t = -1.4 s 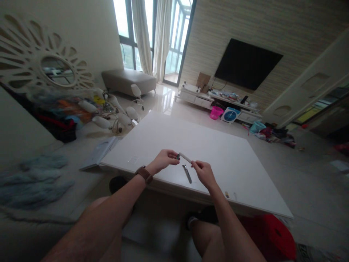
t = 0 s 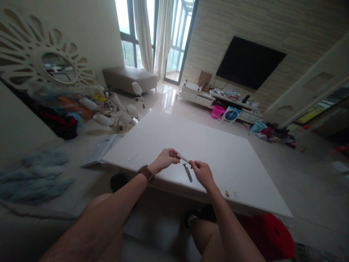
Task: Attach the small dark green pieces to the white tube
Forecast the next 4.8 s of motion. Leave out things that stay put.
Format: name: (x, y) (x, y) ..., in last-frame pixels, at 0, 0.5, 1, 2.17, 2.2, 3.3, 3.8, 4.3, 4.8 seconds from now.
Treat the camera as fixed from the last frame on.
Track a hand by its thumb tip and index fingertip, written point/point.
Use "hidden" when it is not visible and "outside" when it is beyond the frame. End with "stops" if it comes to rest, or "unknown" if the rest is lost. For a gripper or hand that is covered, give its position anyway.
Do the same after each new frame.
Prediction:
left hand: (180, 162)/(179, 156) (180, 160)/(179, 153) (174, 151)/(175, 149) (176, 149)/(182, 150) (176, 150)/(182, 150) (177, 152)/(183, 154) (177, 152)/(182, 152) (175, 150)/(181, 151) (175, 154)/(180, 151)
right hand: (190, 161)/(191, 171) (193, 159)/(193, 165) (193, 159)/(195, 163) (190, 163)/(189, 164) (190, 163)/(189, 164) (190, 165)/(192, 167) (191, 165)/(192, 167) (191, 165)/(192, 166) (192, 163)/(193, 163)

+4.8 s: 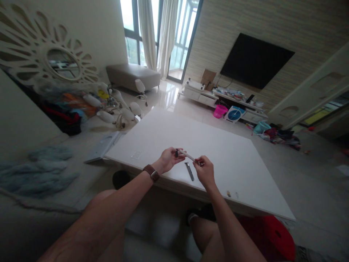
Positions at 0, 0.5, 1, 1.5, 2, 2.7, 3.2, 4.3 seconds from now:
left hand: (178, 152)/(182, 149) (182, 156)/(182, 152) (183, 155)/(184, 153) (184, 155)/(181, 150) (182, 150)/(180, 148) (181, 150)/(177, 148) stops

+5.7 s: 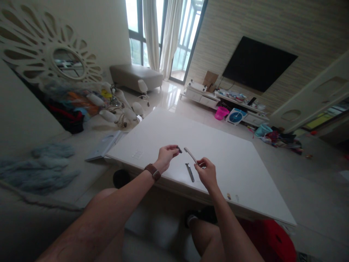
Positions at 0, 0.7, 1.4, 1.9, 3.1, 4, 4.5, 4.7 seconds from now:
white toothbrush with dark bristles: (193, 156) (193, 157) (193, 156) (193, 156) (193, 158) (199, 152) (194, 154) (193, 156)
left hand: (180, 150)/(178, 147) (180, 149)/(178, 147) (181, 150)/(180, 149) (183, 152)/(181, 150) (184, 153)/(183, 152) stops
right hand: (196, 164)/(197, 165) (196, 164)/(197, 165) (196, 163)/(197, 165) (196, 163)/(197, 165) (199, 162)/(200, 164) (203, 159)/(203, 161) (199, 161)/(200, 162) (197, 162)/(198, 163)

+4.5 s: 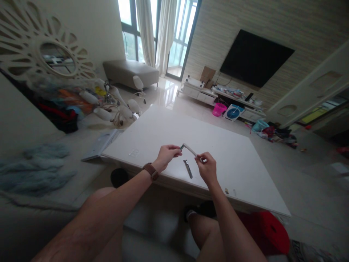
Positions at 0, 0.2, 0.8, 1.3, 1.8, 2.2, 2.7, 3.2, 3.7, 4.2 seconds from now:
white toothbrush with dark bristles: (191, 151) (191, 153) (190, 154) (190, 154) (198, 148) (202, 148) (195, 153) (177, 164) (175, 162) (183, 168)
right hand: (197, 157)/(197, 158) (194, 158)/(195, 159) (193, 159)/(194, 160) (193, 160)/(194, 161) (200, 155)/(201, 155) (203, 154)/(205, 153) (197, 158)/(198, 157) (181, 166)/(179, 165) (175, 164)/(175, 164) (186, 152)/(183, 152)

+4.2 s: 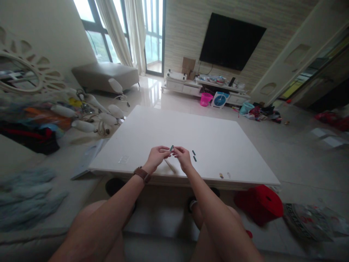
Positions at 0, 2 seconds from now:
small dark green razor cartridge: (172, 148) (198, 162)
left hand: (173, 152)/(170, 150) (136, 162)/(135, 153)
right hand: (174, 148)/(173, 149) (198, 165)/(198, 160)

